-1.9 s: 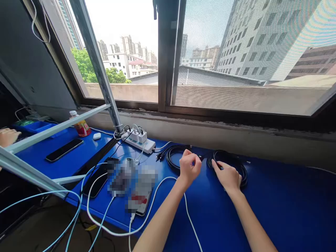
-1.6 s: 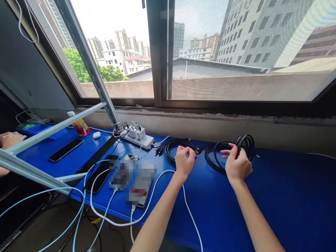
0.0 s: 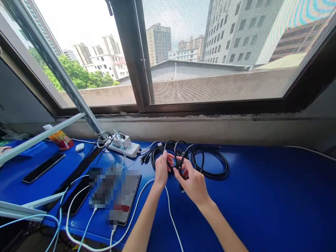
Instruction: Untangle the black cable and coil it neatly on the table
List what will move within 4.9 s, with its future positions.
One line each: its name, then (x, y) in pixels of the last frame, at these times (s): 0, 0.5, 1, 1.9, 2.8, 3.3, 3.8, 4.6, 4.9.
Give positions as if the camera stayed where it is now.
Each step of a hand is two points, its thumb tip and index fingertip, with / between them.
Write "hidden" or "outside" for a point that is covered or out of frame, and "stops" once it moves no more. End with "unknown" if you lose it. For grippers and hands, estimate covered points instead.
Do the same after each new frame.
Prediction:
black HDMI cable: (181, 160) (193, 160) (210, 165) (225, 144) (195, 153) (181, 148) (166, 133) (174, 145) (168, 145)
left hand: (167, 149)/(174, 160) (184, 169)/(185, 176) (207, 185)/(205, 175) (180, 166)/(179, 163) (176, 136)/(182, 141) (128, 121)/(146, 124) (108, 121)/(125, 117) (151, 133)/(148, 165) (163, 126)/(167, 159)
right hand: (174, 167)/(174, 159) (191, 164)/(186, 161) (212, 143)/(214, 155) (186, 132)/(180, 160) (161, 172)/(182, 210) (224, 119)/(214, 138) (331, 142)/(247, 163) (191, 128)/(201, 115) (168, 128)/(182, 118)

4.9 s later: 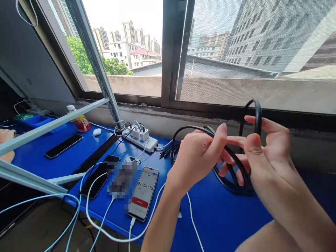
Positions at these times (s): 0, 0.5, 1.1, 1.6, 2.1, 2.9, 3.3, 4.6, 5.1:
black HDMI cable: (228, 150) (215, 152) (234, 138) (220, 133) (217, 150) (235, 136) (245, 116) (234, 141) (225, 138)
left hand: (227, 126)/(227, 168) (221, 122)/(206, 158) (206, 130)/(193, 108) (188, 113)/(180, 136) (194, 120)/(189, 137) (214, 135)/(221, 154) (209, 111)/(195, 108) (203, 111)/(210, 134) (202, 118)/(204, 118)
right hand: (244, 131)/(241, 120) (209, 143)/(206, 130) (245, 126)/(251, 109) (226, 120)/(238, 105) (207, 137)/(203, 124) (254, 115)/(263, 109) (300, 107)/(297, 99) (240, 118)/(245, 115) (236, 118)/(235, 114)

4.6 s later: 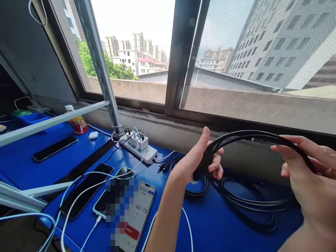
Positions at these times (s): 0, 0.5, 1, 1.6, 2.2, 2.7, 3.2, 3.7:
black HDMI cable: (257, 168) (246, 164) (245, 158) (241, 163) (236, 189) (224, 173) (191, 169) (188, 171)
left hand: (217, 126)/(223, 155) (216, 134)/(216, 134) (237, 134)/(233, 149) (221, 125)/(209, 149) (213, 133)/(193, 160) (206, 163)/(194, 170) (177, 158)/(172, 158) (176, 161)/(172, 157)
right hand: (263, 138)/(268, 135) (261, 139)/(260, 134) (264, 132)/(263, 126) (253, 145)/(258, 159) (306, 159)/(249, 133) (234, 143)/(233, 138) (208, 160)/(207, 154) (204, 163)/(208, 161)

